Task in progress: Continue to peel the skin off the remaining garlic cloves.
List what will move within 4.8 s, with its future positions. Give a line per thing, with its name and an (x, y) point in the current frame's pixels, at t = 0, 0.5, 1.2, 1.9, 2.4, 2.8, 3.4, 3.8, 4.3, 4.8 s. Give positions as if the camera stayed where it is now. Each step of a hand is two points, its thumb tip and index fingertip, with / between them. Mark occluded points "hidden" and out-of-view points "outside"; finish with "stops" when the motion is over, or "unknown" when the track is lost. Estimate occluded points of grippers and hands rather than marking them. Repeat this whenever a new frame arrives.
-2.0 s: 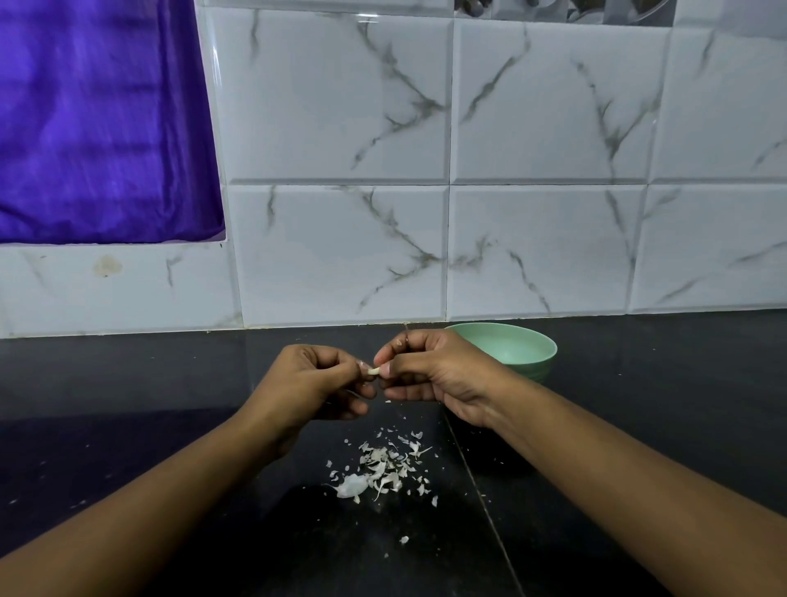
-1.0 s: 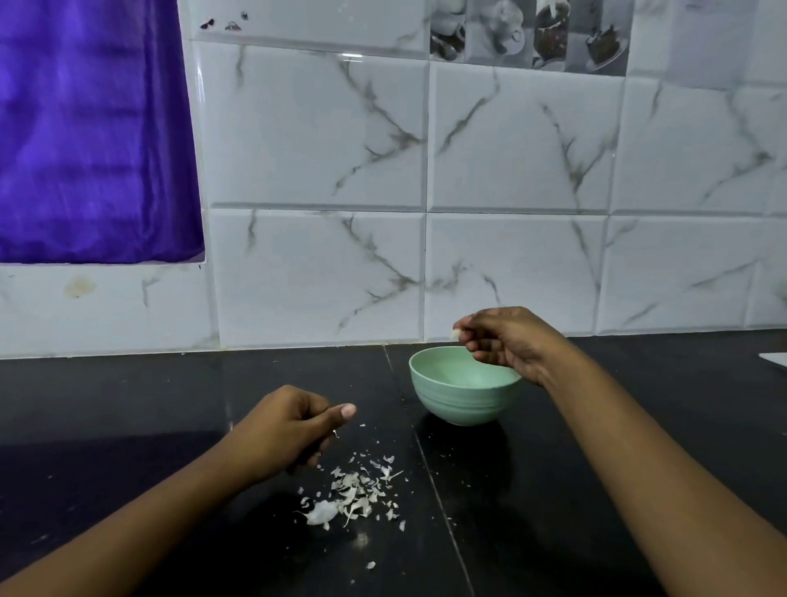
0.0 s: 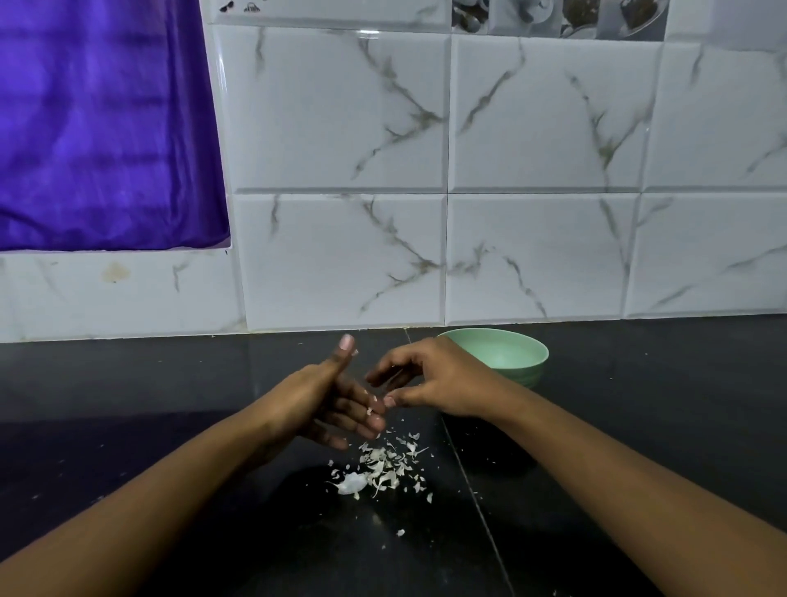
left hand: (354, 337)/(381, 414) (343, 327)/(387, 408) (329, 318)/(386, 396) (322, 313)/(390, 382) (350, 344)/(375, 376) (367, 363)/(344, 390) (383, 397)/(340, 408) (391, 384)/(364, 415) (394, 369)/(377, 396) (392, 414)/(419, 407)
right hand: (385, 404)/(368, 376) (357, 399)/(366, 384) (373, 383)/(364, 361) (372, 395)/(380, 360) (413, 362)/(388, 360) (384, 361)/(400, 369) (380, 386)/(392, 387) (371, 361)/(358, 393) (412, 305)/(379, 370) (419, 298)/(383, 364)

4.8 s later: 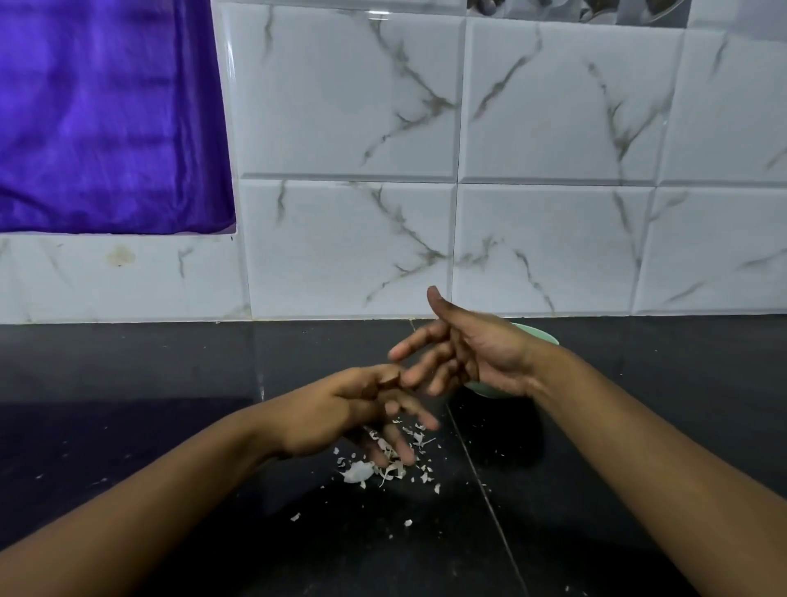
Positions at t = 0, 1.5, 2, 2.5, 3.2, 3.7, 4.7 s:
pale garlic clove: hidden (356, 396) (385, 378) (397, 385) (415, 396) (389, 370) hidden
left hand: (401, 404)/(428, 396) (347, 357)/(355, 302) (351, 386)/(360, 367) (371, 420)/(385, 393) (374, 416)/(389, 388) (389, 377)/(393, 364) (355, 400)/(363, 396)
right hand: (431, 286)/(392, 353) (352, 397)/(358, 388) (385, 383)/(382, 377) (434, 391)/(428, 386) (416, 393)/(411, 393) (392, 378)/(396, 367) (406, 390)/(402, 389)

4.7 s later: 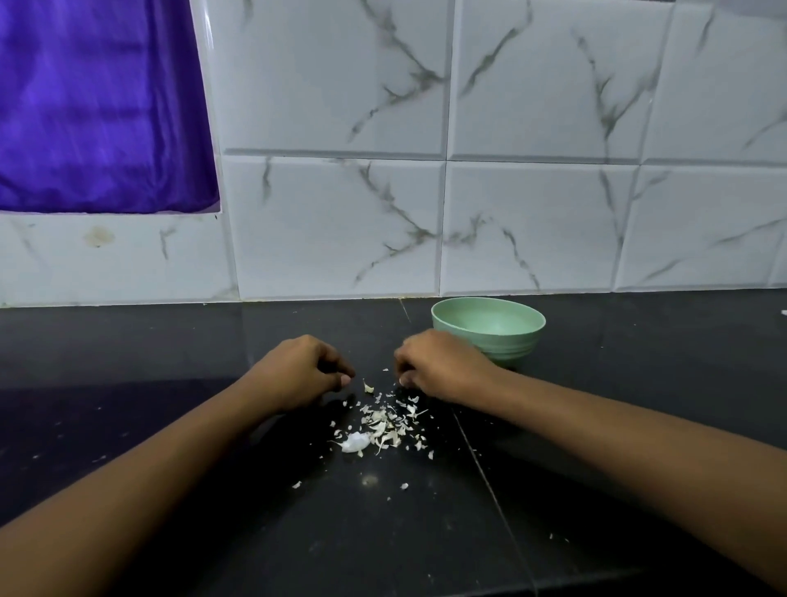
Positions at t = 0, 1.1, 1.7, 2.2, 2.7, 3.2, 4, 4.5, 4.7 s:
pale garlic clove: hidden (384, 327) (383, 327) (374, 316) (380, 336) (389, 345) (397, 362) (402, 346) (391, 342)
left hand: (349, 376)/(356, 372) (387, 336)/(384, 328) (387, 339)/(385, 328) (377, 329)/(379, 320) (377, 346)/(385, 340) (385, 345)/(383, 351) (392, 359)/(394, 361) (397, 349)/(395, 351) (382, 345)/(383, 351)
right hand: (398, 365)/(395, 364) (384, 330)/(384, 326) (382, 323)/(383, 332) (388, 331)/(393, 343) (401, 330)/(391, 330) (388, 341)/(388, 341) (400, 364)/(404, 365) (395, 371)/(405, 367) (399, 356)/(400, 341)

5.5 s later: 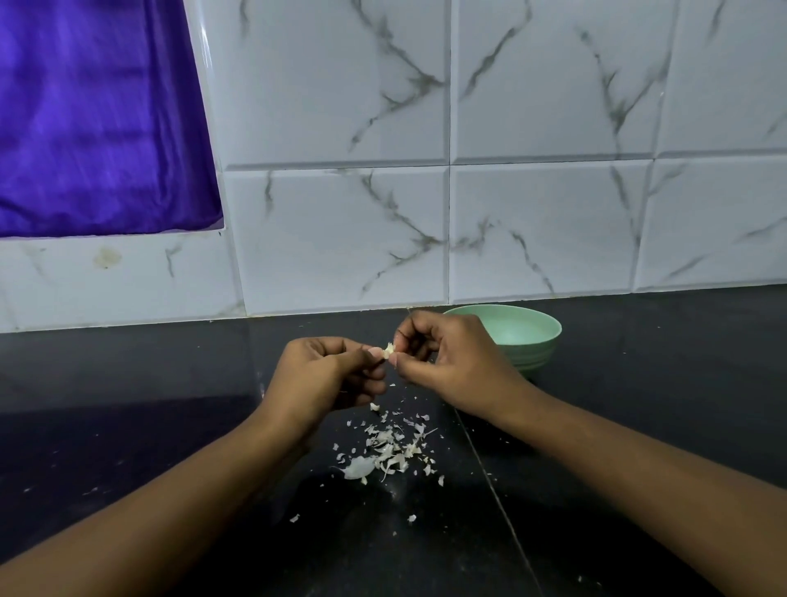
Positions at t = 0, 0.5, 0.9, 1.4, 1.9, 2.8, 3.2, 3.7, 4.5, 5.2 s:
pale garlic clove: (389, 351) (393, 356) (400, 367) (400, 369) (404, 370) (389, 352) (389, 350) (392, 335) (389, 340) (396, 348)
left hand: (379, 353)/(382, 364) (382, 352)/(381, 360) (398, 361)/(395, 369) (400, 367)/(395, 377) (396, 362)/(396, 367) (381, 343)/(375, 360) (383, 342)/(382, 356) (382, 339)/(382, 346) (385, 347)/(390, 350) (396, 353)/(396, 352)
right hand: (390, 359)/(395, 357) (409, 342)/(402, 361) (405, 365)/(403, 362) (394, 368)/(397, 367) (398, 367)/(408, 374) (391, 367)/(398, 350) (388, 354)/(393, 348) (405, 344)/(405, 339) (391, 340)/(388, 338) (393, 347)/(399, 348)

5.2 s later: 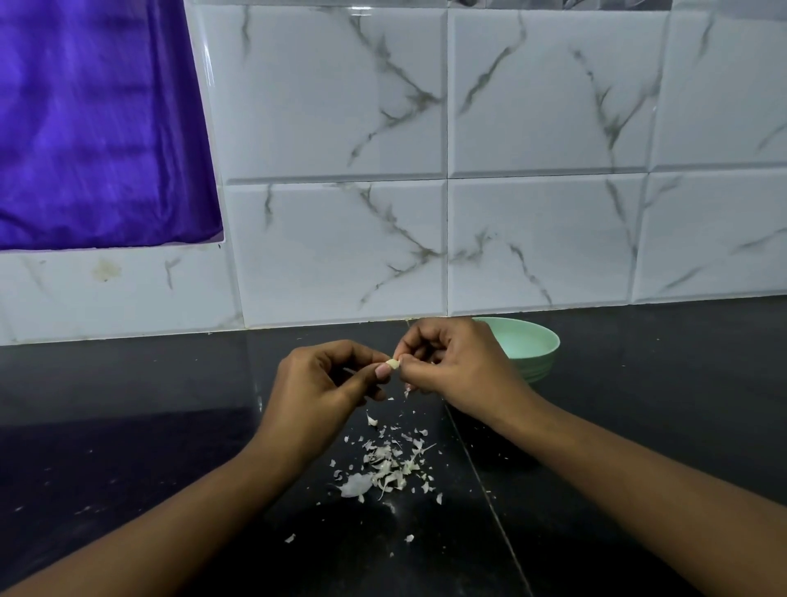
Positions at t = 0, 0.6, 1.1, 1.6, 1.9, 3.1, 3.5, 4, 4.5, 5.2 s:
left hand: (393, 368)/(394, 367) (383, 363)/(383, 352) (387, 366)/(385, 357) (391, 372)/(397, 364) (386, 364)/(388, 370) (379, 356)/(381, 362) (377, 359)/(376, 373) (382, 354)/(375, 364) (383, 364)/(380, 369) (392, 373)/(388, 374)
right hand: (390, 362)/(397, 363) (398, 362)/(393, 353) (397, 362)/(397, 360) (402, 369)/(401, 364) (417, 358)/(408, 360) (388, 353)/(389, 373) (383, 367)/(392, 369) (384, 355)/(386, 371) (388, 356)/(391, 383) (389, 365)/(392, 390)

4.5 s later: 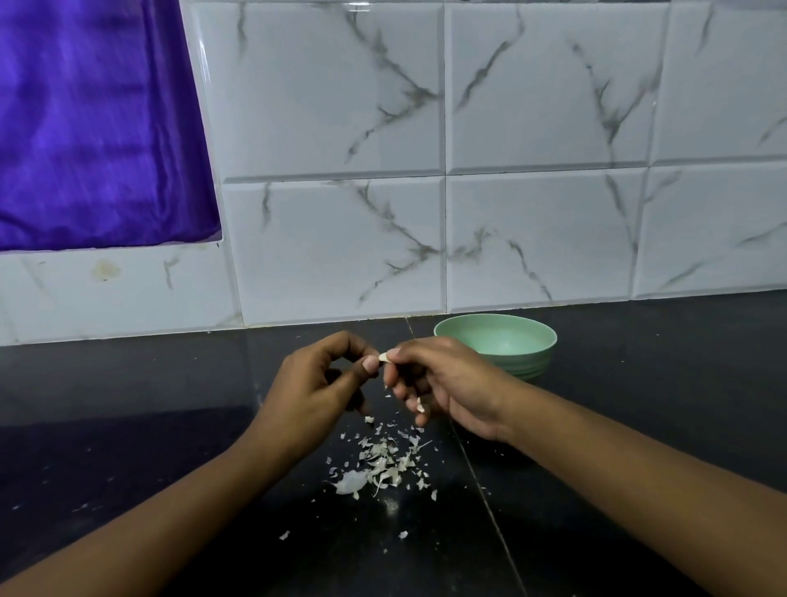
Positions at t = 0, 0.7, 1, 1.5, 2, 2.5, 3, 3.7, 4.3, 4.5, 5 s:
pale garlic clove: (384, 357) (386, 365) (382, 377) (383, 377) (387, 368) (385, 370) (387, 367) (391, 377) (393, 377) (393, 375) (382, 368)
left hand: (378, 361)/(375, 366) (386, 371)/(383, 372) (375, 384)/(374, 396) (376, 377)/(371, 390) (383, 371)/(375, 374) (378, 368)/(376, 380) (370, 370)/(377, 384) (396, 388)/(389, 379) (389, 379)/(392, 381) (386, 378)/(391, 377) (381, 379)/(377, 370)
right hand: (383, 353)/(386, 380) (384, 362)/(387, 387) (381, 371)/(393, 399) (379, 374)/(385, 398) (396, 346)/(393, 381) (381, 371)/(380, 361) (386, 375)/(385, 365) (393, 375)/(389, 374) (388, 371)/(394, 376) (389, 365)/(391, 373) (404, 369)/(404, 362)

